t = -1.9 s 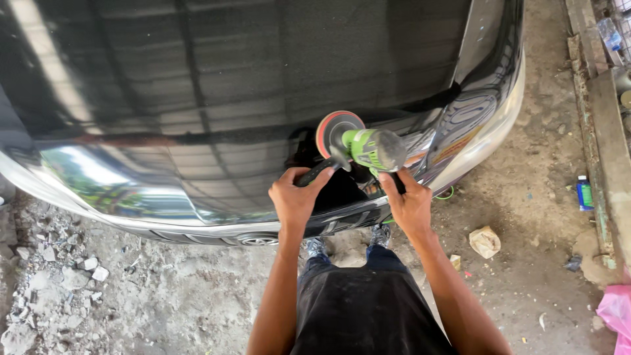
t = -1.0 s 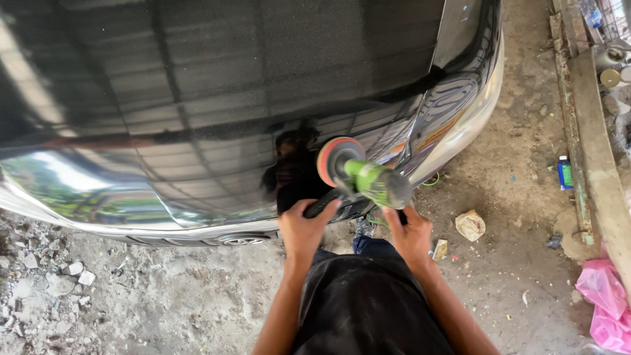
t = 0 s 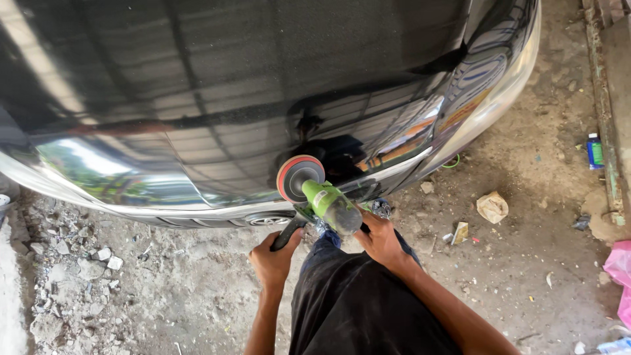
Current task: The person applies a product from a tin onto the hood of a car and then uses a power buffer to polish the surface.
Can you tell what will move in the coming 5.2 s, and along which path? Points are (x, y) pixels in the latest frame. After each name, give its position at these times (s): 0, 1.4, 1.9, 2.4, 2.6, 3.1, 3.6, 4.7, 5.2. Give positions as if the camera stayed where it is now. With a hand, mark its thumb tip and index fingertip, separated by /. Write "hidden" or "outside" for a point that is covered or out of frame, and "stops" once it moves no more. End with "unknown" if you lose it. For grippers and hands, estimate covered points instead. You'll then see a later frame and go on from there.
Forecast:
green power buffer with red pad: (317, 196) (358, 209) (417, 177) (441, 162) (441, 160) (453, 152) (430, 157) (452, 146) (468, 131)
left hand: (300, 233)/(285, 234) (340, 242)/(324, 243) (397, 200)/(377, 201) (423, 182)/(396, 184) (428, 178)/(400, 181) (442, 164)/(412, 167) (417, 173)/(388, 178) (436, 167)/(414, 163) (464, 168)/(440, 172)
right hand: (351, 228)/(352, 209) (388, 238)/(386, 225) (428, 210)/(425, 211) (443, 193)/(434, 191) (445, 192)/(434, 191) (453, 183)/(439, 183) (432, 189)/(421, 188) (449, 173)/(450, 167) (480, 154)/(482, 136)

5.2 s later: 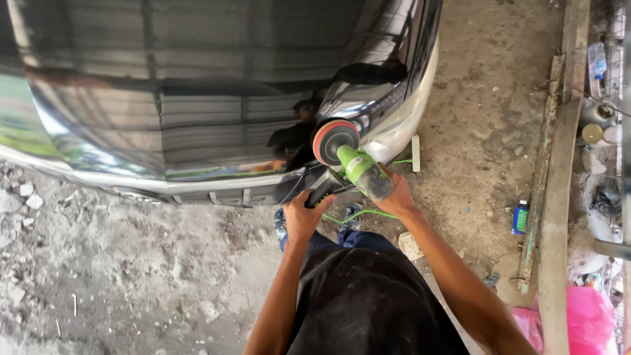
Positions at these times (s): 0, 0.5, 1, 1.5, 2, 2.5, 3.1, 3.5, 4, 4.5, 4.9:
green power buffer with red pad: (352, 162) (354, 180) (309, 196) (315, 195) (319, 189) (322, 186) (327, 182) (335, 170) (310, 192) (331, 180) (353, 156)
left hand: (333, 195)/(317, 193) (332, 216)/(321, 211) (289, 221)/(269, 212) (291, 217)/(270, 212) (296, 206)/(277, 201) (300, 205)/(280, 200) (306, 201)/(287, 194) (314, 189)/(292, 184) (287, 213)/(266, 212) (309, 198)/(289, 192) (329, 175)/(308, 171)
right hand: (359, 186)/(368, 169) (366, 201)/(369, 182) (302, 213)/(309, 220) (304, 210)/(307, 214) (307, 203)/(310, 212) (309, 203)/(313, 211) (316, 199)/(319, 207) (323, 188)/(328, 199) (300, 208)/(305, 209) (320, 195)/(324, 205) (339, 177)/(343, 183)

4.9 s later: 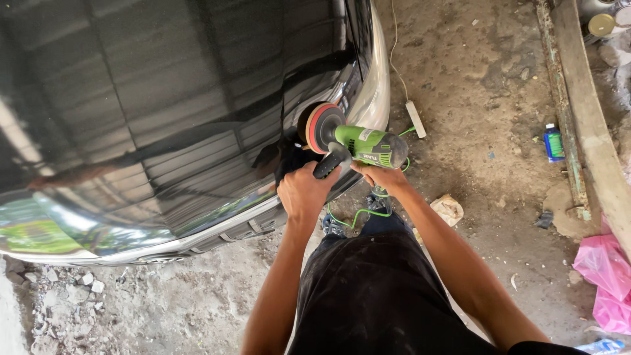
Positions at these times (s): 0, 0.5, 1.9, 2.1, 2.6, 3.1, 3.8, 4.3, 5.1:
green power buffer with red pad: (356, 141) (348, 159) (322, 196) (324, 203) (330, 213) (323, 219) (320, 215) (284, 225) (304, 219)
left hand: (338, 169)/(317, 172) (332, 188)/(312, 185) (309, 232)/(291, 233) (310, 236)/(292, 240) (316, 244)/(296, 245) (310, 254)/(292, 254) (308, 250)/(291, 251) (277, 268)/(266, 268) (291, 260)/(278, 262)
right hand: (351, 166)/(357, 171) (345, 183)/(350, 183) (325, 222)/(326, 202) (323, 228)/(327, 210) (328, 234)/(333, 229) (324, 242)/(326, 235) (321, 235)/(326, 230) (296, 250)/(305, 221) (310, 247)/(315, 225)

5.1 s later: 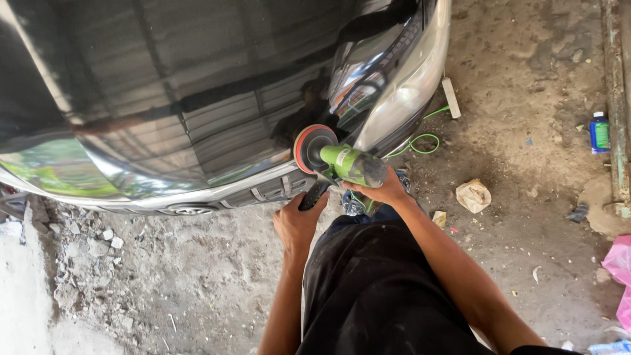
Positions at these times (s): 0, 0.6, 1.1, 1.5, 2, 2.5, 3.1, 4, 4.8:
green power buffer with red pad: (339, 160) (339, 159) (348, 142) (351, 142) (364, 150) (374, 136) (394, 97) (406, 92) (386, 101)
left hand: (326, 196)/(311, 200) (328, 193)/(314, 199) (334, 176)/(321, 179) (339, 174)/(323, 177) (351, 179)/(333, 181) (361, 166)/(343, 170) (382, 121)/(361, 126) (394, 113)/(372, 119) (375, 128)/(354, 132)
right hand: (343, 189)/(348, 171) (344, 186)/(347, 166) (351, 170)/(352, 146) (353, 170)/(355, 148) (361, 175)/(366, 163) (370, 161)/(375, 138) (388, 126)/(393, 118) (398, 123)/(401, 117) (383, 130)/(386, 109)

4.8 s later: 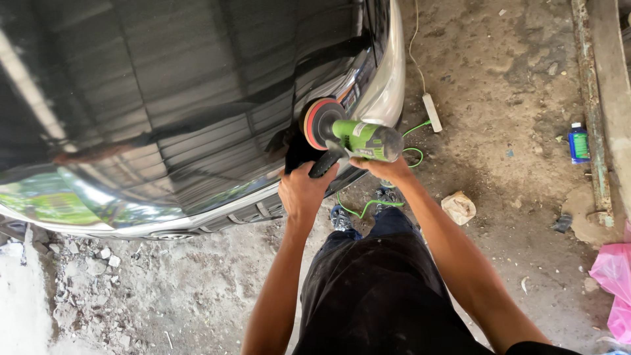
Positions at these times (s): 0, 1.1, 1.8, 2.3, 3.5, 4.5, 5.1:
green power buffer with red pad: (351, 135) (300, 176) (295, 203) (284, 219) (295, 239) (300, 236) (302, 234)
left hand: (337, 165)/(318, 168) (280, 216)/(264, 209) (273, 239)/(259, 233) (267, 253)/(250, 246) (290, 250)/(281, 256) (290, 245)/(283, 250) (291, 245)/(285, 248)
right hand: (350, 161)/(354, 140) (304, 202)/(313, 182) (304, 223)/(315, 202) (288, 252)/(301, 217) (307, 199)/(299, 166) (305, 203)/(299, 169) (305, 207)/(305, 167)

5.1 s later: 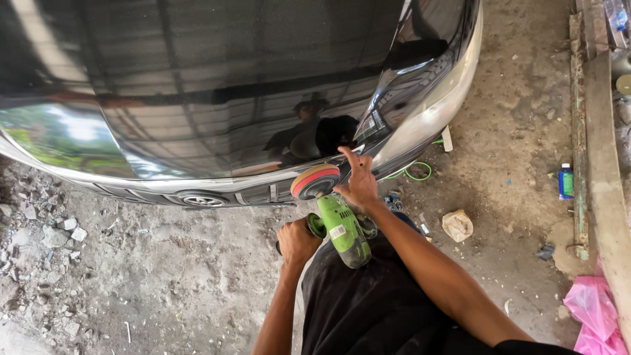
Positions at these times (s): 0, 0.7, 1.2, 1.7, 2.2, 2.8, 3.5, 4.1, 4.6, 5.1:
green power buffer with red pad: (334, 214) (340, 213) (337, 211) (336, 209) (335, 214) (329, 228) (322, 224) stops
left hand: (323, 223)/(315, 226) (326, 221)/(319, 223) (325, 220)/(318, 224) (325, 219)/(318, 223) (323, 224)/(316, 227) (313, 236)/(306, 231) (305, 234)/(298, 231) stops
right hand: (335, 190)/(343, 150) (338, 192)/(336, 151) (341, 168)/(347, 141) (348, 138)/(356, 140) (345, 143)/(348, 146) (340, 147)/(344, 149) (333, 150)/(337, 153) (335, 152)/(340, 156) stops

